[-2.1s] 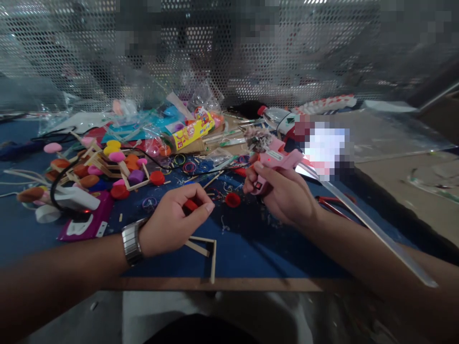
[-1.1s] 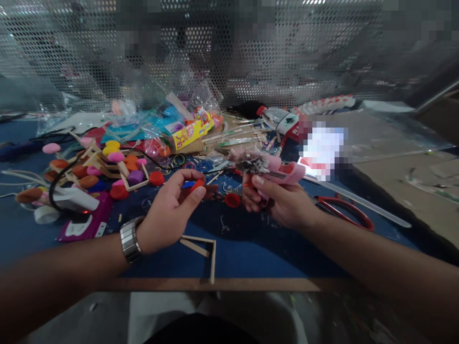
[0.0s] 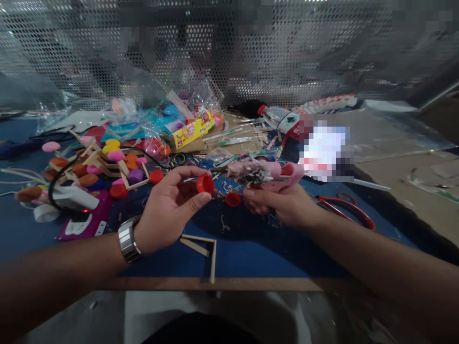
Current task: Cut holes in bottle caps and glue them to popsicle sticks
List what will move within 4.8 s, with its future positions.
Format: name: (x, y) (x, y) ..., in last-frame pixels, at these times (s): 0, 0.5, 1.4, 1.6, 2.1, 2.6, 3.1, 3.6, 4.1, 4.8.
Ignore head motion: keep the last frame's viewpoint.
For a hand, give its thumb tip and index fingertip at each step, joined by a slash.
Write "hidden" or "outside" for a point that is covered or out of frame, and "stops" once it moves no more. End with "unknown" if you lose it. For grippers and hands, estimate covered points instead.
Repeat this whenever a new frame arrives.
pink hot glue gun: (265, 175) (261, 181) (260, 183) (261, 183) (262, 180) (263, 180) (263, 180) (263, 178) (268, 178) (266, 183)
left hand: (215, 191)/(204, 175) (217, 199)/(203, 179) (218, 203)/(202, 182) (218, 202)/(203, 182) (218, 205)/(204, 182) (217, 204)/(203, 182) (216, 204)/(203, 182) (216, 203)/(201, 181) (212, 197)/(204, 181) (213, 199)/(202, 181)
right hand: (239, 193)/(260, 205) (235, 203)/(237, 198) (236, 201)/(227, 188) (237, 201)/(225, 187) (240, 199)/(234, 196) (240, 197)/(230, 192) (238, 199)/(227, 189) (236, 196)/(227, 185) (241, 199)/(226, 178) (236, 202)/(223, 186)

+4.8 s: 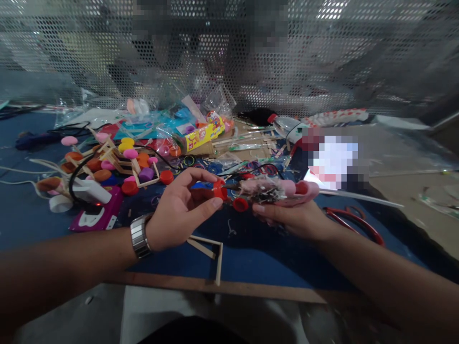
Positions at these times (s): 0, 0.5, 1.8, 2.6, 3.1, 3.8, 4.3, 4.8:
right hand: (246, 206)/(234, 189) (245, 207)/(234, 191) (246, 209)/(237, 198) (248, 211)/(238, 197) (246, 213)/(238, 199) (247, 209)/(240, 195) (246, 211)/(238, 197) (246, 213)/(238, 200)

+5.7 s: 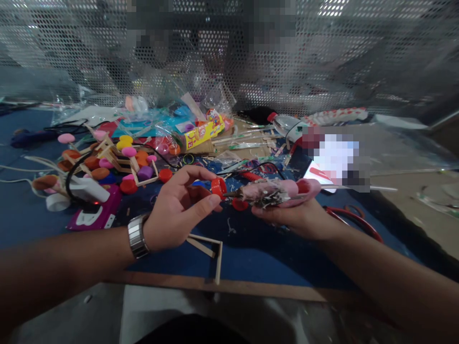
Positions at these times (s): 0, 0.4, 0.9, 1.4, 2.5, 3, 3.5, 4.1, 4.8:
left hand: (222, 197)/(214, 182) (221, 195)/(213, 180) (221, 195)/(212, 179) (221, 193)/(210, 178) (219, 190)/(209, 176) (223, 193)/(213, 180) (223, 192)/(212, 179) (221, 192)/(211, 180) (218, 187)/(211, 177)

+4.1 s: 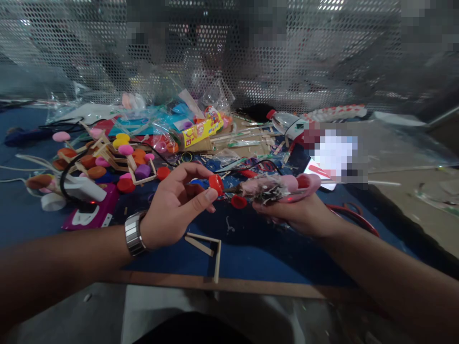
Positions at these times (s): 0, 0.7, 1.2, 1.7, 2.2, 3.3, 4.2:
right hand: (248, 205)/(236, 193) (248, 205)/(235, 192) (248, 203)/(236, 191) (248, 202)/(236, 189) (246, 198)/(234, 186) (248, 198)/(234, 182) (247, 197)/(234, 179)

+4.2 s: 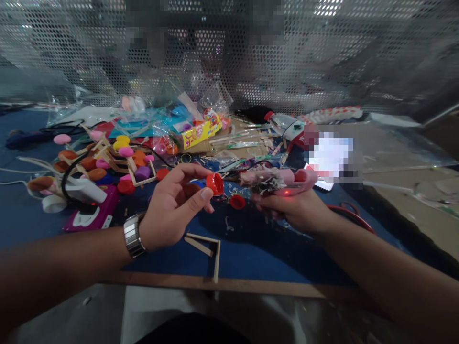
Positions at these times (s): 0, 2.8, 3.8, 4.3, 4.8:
pink hot glue gun: (277, 180) (277, 181) (270, 179) (258, 183) (260, 183)
red bottle cap: (215, 183) (214, 183) (207, 177) (212, 183) (221, 193)
left hand: (214, 189)/(209, 176) (214, 188)/(208, 176) (208, 182)/(201, 171) (211, 187)/(201, 180) (218, 200)/(210, 189)
right hand: (246, 197)/(233, 180) (246, 198)/(234, 182) (241, 191)/(247, 196) (235, 210)/(233, 191) (236, 207)/(239, 194)

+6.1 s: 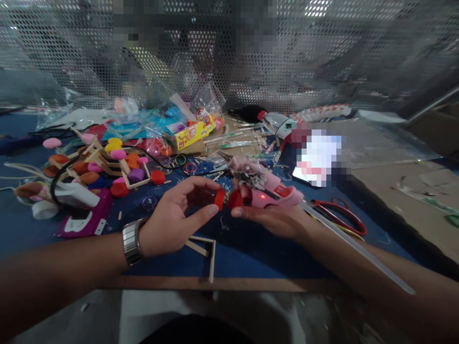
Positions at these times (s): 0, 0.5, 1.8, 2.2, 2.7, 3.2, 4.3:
left hand: (220, 207)/(220, 190) (224, 211)/(222, 196) (225, 214)/(224, 200) (225, 214)/(224, 200) (223, 212)/(222, 197) (224, 212)/(223, 202) (227, 217)/(224, 199)
right hand: (224, 209)/(244, 202) (221, 217)/(238, 204) (222, 221)/(243, 208) (222, 222)/(244, 206) (229, 210)/(245, 202) (230, 210)/(246, 199) (224, 218)/(246, 205)

